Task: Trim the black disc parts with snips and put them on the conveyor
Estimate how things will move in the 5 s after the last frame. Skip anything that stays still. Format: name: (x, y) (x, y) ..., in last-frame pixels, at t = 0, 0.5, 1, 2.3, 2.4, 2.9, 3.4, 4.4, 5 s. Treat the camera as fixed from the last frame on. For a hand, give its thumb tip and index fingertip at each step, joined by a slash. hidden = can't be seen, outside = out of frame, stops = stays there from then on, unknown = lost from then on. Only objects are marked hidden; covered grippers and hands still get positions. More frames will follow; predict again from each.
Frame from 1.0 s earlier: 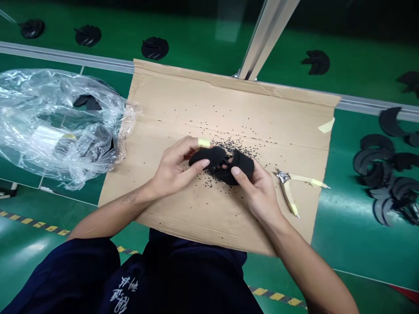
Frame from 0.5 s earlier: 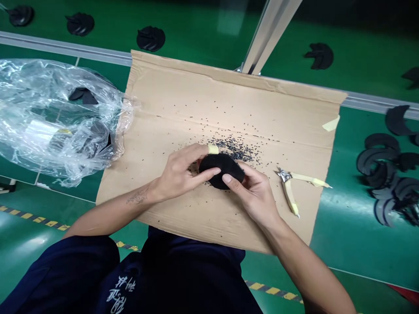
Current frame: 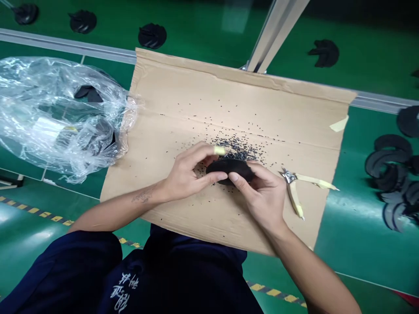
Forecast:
yellow-handled snips: (298, 184) (298, 184) (298, 184) (304, 196) (303, 192) (252, 179) (244, 177) (263, 177) (264, 177)
black plastic disc: (226, 170) (221, 177) (220, 175) (213, 165) (209, 162) (206, 159) (212, 168) (221, 164) (226, 171)
black crescent-shaped piece: (240, 171) (231, 180) (227, 177) hidden hidden hidden hidden hidden hidden
left hand: (229, 176)/(228, 154) (226, 186)/(230, 167) (224, 181)/(226, 167) (221, 170)/(223, 159) (220, 170)/(222, 159) (214, 165)/(215, 153) (220, 175)/(222, 163) (223, 172)/(217, 160) (222, 173)/(230, 164)
right hand: (229, 171)/(230, 170) (225, 178)/(223, 172) (221, 176)/(219, 174) (289, 203)/(307, 180) (293, 201)/(307, 182) (239, 177)/(238, 153) (238, 179)/(237, 157) (239, 181)/(248, 154) (247, 181)/(251, 159)

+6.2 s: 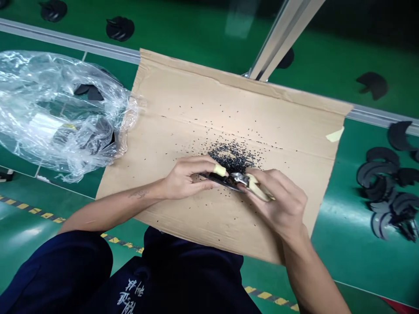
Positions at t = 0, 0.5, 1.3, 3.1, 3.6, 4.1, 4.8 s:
yellow-handled snips: (252, 184) (293, 166) stops
black plastic disc: (223, 180) (216, 119) (165, 27) stops
black crescent-shaped piece: (286, 58) (286, 58) hidden (250, 154) (258, 158) (261, 156) (249, 162)
left hand: (220, 183)/(226, 173) (203, 109)/(218, 115) (283, 33)/(281, 21) unknown
right hand: (243, 181)/(243, 168) (296, 167)/(302, 155) (296, 173)/(298, 157) (288, 169)/(258, 170) (273, 171)/(255, 163) (268, 168)/(252, 163) (250, 184)/(249, 167)

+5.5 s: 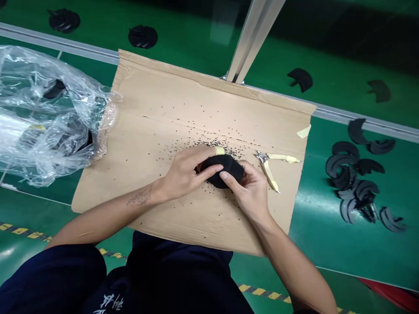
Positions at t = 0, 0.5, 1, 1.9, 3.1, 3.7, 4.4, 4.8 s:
yellow-handled snips: (270, 163) (270, 163) (270, 163) (270, 163) (270, 163) (270, 163) (265, 169) (277, 151)
black plastic disc: (215, 170) (221, 170) (221, 178) (216, 173) (202, 191) (203, 165) (204, 162) (206, 161)
black crescent-shaped piece: (232, 170) (234, 171) (230, 182) (227, 176) hidden hidden hidden hidden
left hand: (222, 164)/(223, 153) (226, 166)/(223, 153) (223, 180)/(231, 169) (222, 179)/(227, 166) (217, 187)/(215, 186) (217, 173)/(223, 160) (213, 165)/(216, 152) (214, 165)/(216, 149)
right hand: (219, 171)/(226, 172) (221, 171)/(228, 173) (220, 176)/(223, 178) (216, 177)/(221, 173) (216, 190)/(212, 188) (255, 178)/(271, 150) (258, 176)/(266, 159) (272, 157)/(258, 153)

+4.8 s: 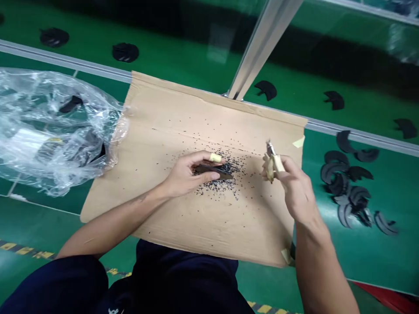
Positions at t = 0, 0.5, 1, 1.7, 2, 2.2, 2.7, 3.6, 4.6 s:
yellow-handled snips: (273, 160) (241, 181) (242, 181) (246, 198) (255, 183) (246, 185) (246, 187) (268, 168) (281, 168)
black plastic disc: (212, 172) (211, 170) (216, 174) (223, 180) (220, 180) (223, 180) (224, 185) (224, 168) (161, 54)
black crescent-shaped piece: (266, 89) (266, 89) (266, 89) (266, 89) (266, 89) (266, 89) (266, 89) (266, 89) (222, 65)
left hand: (220, 175)/(221, 161) (221, 178)/(224, 167) (222, 182)/(226, 170) (222, 184)/(229, 178) (214, 178)/(228, 172) (216, 178)/(227, 172) (217, 180)/(228, 177) (218, 162)/(224, 156) (213, 58)/(212, 60)
right hand: (270, 167)/(257, 163) (232, 187)/(233, 165) (237, 183)/(234, 169) (234, 193)/(235, 183) (243, 185)/(243, 169) (242, 184)/(239, 169) (241, 183)/(241, 171) (260, 171)/(265, 158) (276, 167)/(278, 176)

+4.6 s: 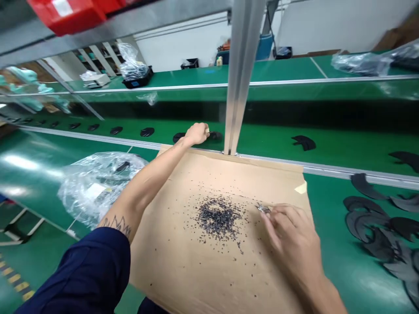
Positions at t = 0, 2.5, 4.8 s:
black crescent-shaped piece: (215, 136) (221, 226) (220, 228)
clear plastic bag of black discs: (101, 185) (108, 180) (112, 181)
left hand: (207, 134)/(208, 134) (137, 169)/(135, 172) (135, 155)/(132, 151)
right hand: (262, 212)/(267, 222) (225, 231)/(219, 224) (225, 233)/(217, 224)

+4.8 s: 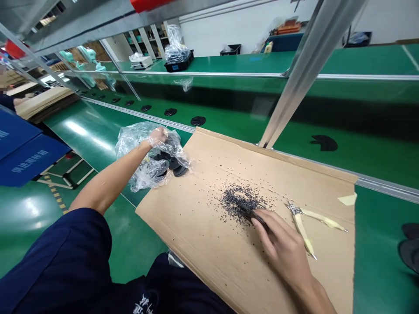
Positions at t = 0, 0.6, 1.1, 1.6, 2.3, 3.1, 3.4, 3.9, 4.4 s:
black plastic disc: hidden (172, 149) (148, 153) (169, 152) (241, 184) (237, 216) (242, 209) stops
left hand: (173, 136)/(171, 132) (178, 149)/(178, 145) (151, 151)/(151, 153) (169, 147)/(163, 150) (229, 183)/(230, 179) (234, 201)/(247, 209) (241, 210)/(248, 197) (241, 208)/(248, 198) (244, 214)/(248, 204)
right hand: (257, 221)/(249, 211) (254, 218)/(248, 211) (254, 218)/(247, 210) (255, 216)/(251, 208) (253, 204)/(248, 209) (244, 211)/(247, 219) (246, 209)/(249, 218) (244, 211)/(247, 217) (246, 215)/(245, 209)

